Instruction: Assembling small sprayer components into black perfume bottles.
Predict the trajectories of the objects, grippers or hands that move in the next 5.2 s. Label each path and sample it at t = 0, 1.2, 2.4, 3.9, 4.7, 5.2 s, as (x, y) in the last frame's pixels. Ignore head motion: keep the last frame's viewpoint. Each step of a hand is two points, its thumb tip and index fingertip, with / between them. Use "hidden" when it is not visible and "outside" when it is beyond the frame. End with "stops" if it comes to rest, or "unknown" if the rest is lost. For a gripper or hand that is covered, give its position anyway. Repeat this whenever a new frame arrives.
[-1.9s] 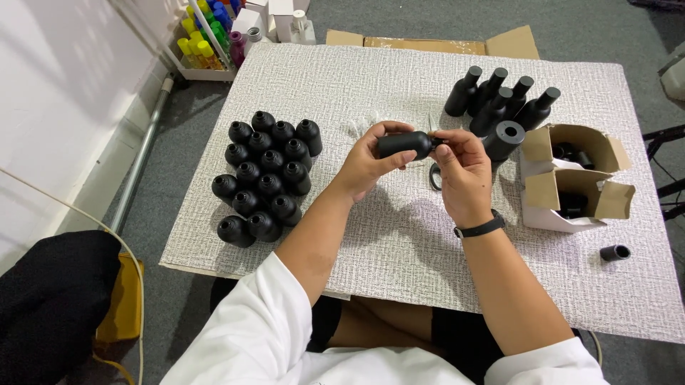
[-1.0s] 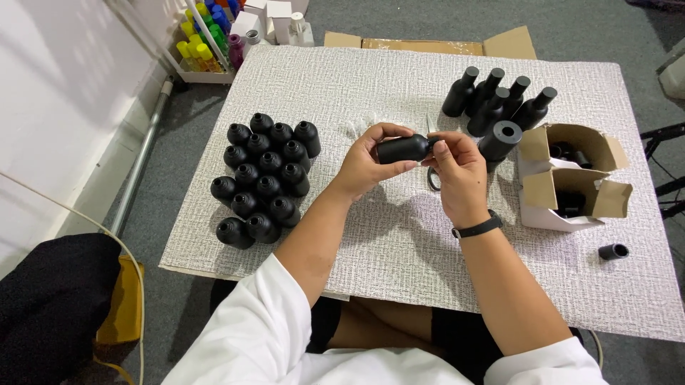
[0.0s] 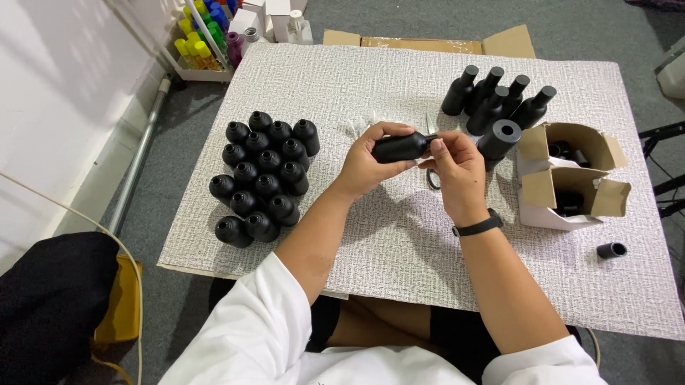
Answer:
black perfume bottle: (400, 148) (377, 133) (397, 144) stops
left hand: (417, 166)/(410, 133) (393, 127)/(386, 120) (419, 155)/(408, 128) (413, 152)/(404, 131) (418, 158)/(408, 135) (418, 157)/(406, 136)
right hand: (437, 142)/(433, 137) (462, 201)/(465, 193) (451, 144)/(448, 129) (456, 147)/(451, 128) (455, 144)/(447, 132) (452, 143)/(446, 133)

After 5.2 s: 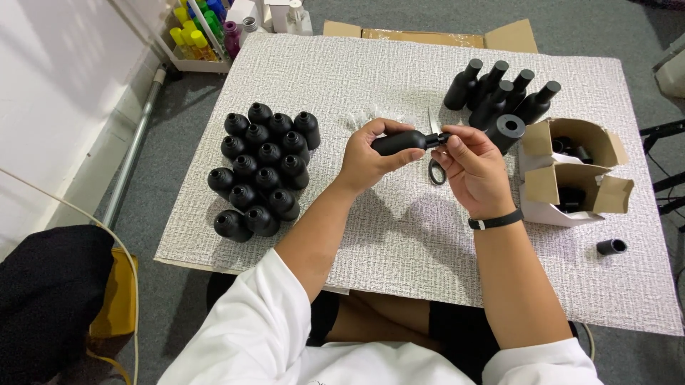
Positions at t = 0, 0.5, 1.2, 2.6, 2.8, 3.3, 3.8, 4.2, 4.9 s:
black perfume bottle: (401, 142) (399, 145) (394, 146) (393, 140) (393, 140) (394, 142) (393, 142) (393, 138) (392, 153)
small black sprayer head: (443, 138) (440, 141) (434, 149) (431, 143) (431, 143) (431, 144) (431, 144) (431, 137) (424, 168)
left hand: (420, 152)/(408, 130) (418, 155)/(405, 134) (414, 160)/(403, 137) (414, 149)/(403, 132) (412, 148)/(403, 134) (411, 149)/(403, 138) (411, 145)/(402, 138) (409, 137)/(401, 135) (408, 162)/(404, 149)
right hand: (454, 138)/(449, 127) (445, 141)/(445, 132) (444, 141)/(432, 133) (442, 133)/(437, 139) (440, 133)/(438, 139) (441, 134)/(437, 138) (437, 135)/(437, 138) (440, 133)/(436, 133) (427, 162)/(430, 159)

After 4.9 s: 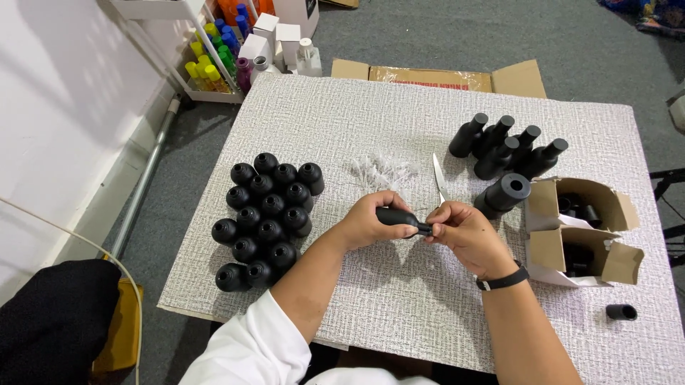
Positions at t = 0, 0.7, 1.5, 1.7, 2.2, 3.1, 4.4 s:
black perfume bottle: (397, 219) (401, 211) (419, 218) (421, 214) (415, 207) (421, 204) (421, 214)
small black sprayer head: (430, 230) (438, 211) (444, 188) (443, 181) (434, 172) (440, 168) (451, 182)
left hand: (414, 232)/(409, 214) (418, 215)/(412, 204) (419, 204)/(423, 211) (413, 194)/(431, 211) (398, 184)/(424, 210) (399, 187)/(423, 218) (399, 186)/(427, 230)
right hand: (433, 224)/(437, 221) (444, 205)/(443, 206) (442, 201)/(438, 192) (447, 200)/(441, 191) (414, 221)/(422, 194) (437, 210)/(432, 189) (438, 210)/(433, 185)

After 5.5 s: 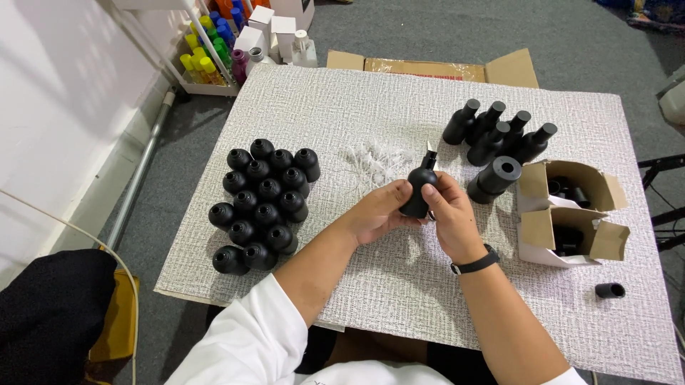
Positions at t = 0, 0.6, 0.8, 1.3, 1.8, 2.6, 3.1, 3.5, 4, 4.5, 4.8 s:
small black sprayer head: (431, 155) (433, 152) (436, 156) (440, 156) (436, 152) (430, 144) (441, 154) (443, 154) (448, 159) (441, 153) (443, 146)
left hand: (407, 180)/(421, 192) (395, 169)/(418, 186) (395, 168)/(417, 185) (409, 180)/(422, 187) (392, 166)/(415, 200) (397, 167)/(419, 189) (396, 168)/(423, 202) (408, 177)/(425, 199) (407, 175)/(426, 213) (396, 163)/(418, 203) (401, 170)/(425, 208)
right hand: (427, 184)/(419, 177) (419, 189)/(414, 177) (413, 194)/(409, 183) (415, 192)/(420, 179) (423, 189)/(416, 176) (425, 184)/(424, 171) (420, 189)/(416, 187) (424, 184)/(420, 183) (428, 185)/(422, 189) (420, 188)/(410, 188) (422, 184)/(423, 178)

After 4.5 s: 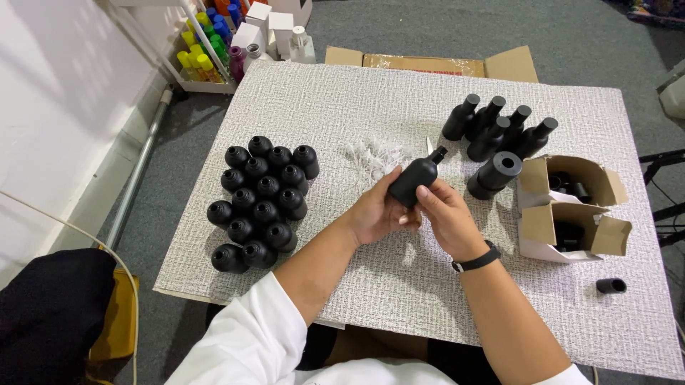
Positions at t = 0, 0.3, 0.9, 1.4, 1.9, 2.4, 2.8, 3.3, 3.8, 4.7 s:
black perfume bottle: (413, 182) (422, 179) (446, 168) (433, 181) (425, 183) (412, 183) (419, 178) (398, 181) (403, 197) (402, 196)
small black sprayer head: (441, 151) (442, 144) (452, 139) (407, 156) (396, 157) (394, 152) (397, 148) (411, 144) (429, 166) (427, 165)
left hand: (395, 161)/(418, 201) (401, 167)/(425, 206) (410, 173)/(411, 162) (409, 177)/(408, 161) (401, 168)/(403, 159) (400, 166)/(408, 155) (408, 173)/(415, 144) (383, 157)/(411, 168) (396, 176)/(420, 185) (395, 175)/(419, 183)
right hand: (420, 186)/(410, 185) (422, 181)/(422, 176) (426, 177)/(457, 162) (409, 187)/(437, 162) (396, 200)/(425, 167) (425, 183)/(418, 171) (409, 190)/(434, 173) (445, 197)/(446, 186) (598, 181)/(587, 168) (580, 191)/(561, 177)

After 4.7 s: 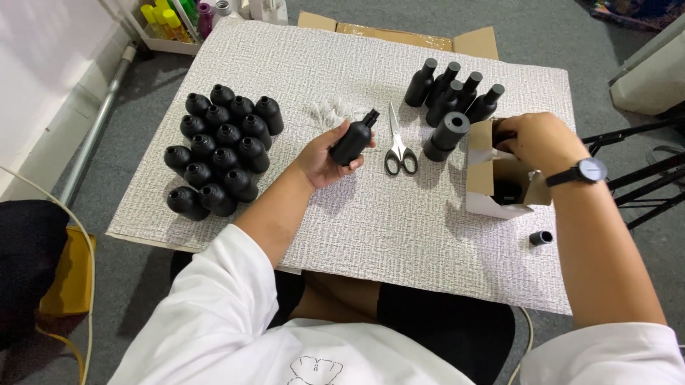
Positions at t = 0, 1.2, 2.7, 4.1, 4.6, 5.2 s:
black perfume bottle: (351, 142) (338, 122) (333, 126) (337, 132) stops
small black sprayer head: (375, 112) (357, 90) hidden hidden hidden hidden
black sprayer collar sleeve: hidden (385, 120) (372, 127) (369, 132) (369, 131) (378, 130)
left hand: (343, 119)/(368, 131) (331, 98)/(349, 111) (345, 116)/(339, 115) (350, 117)/(337, 124) (355, 118)/(340, 124) (359, 125)/(343, 123)
right hand: (513, 147)/(498, 135) (387, 115)/(399, 113) (369, 134)/(377, 115) (368, 135)/(367, 124) (365, 132)/(363, 125) (377, 127)/(370, 126)

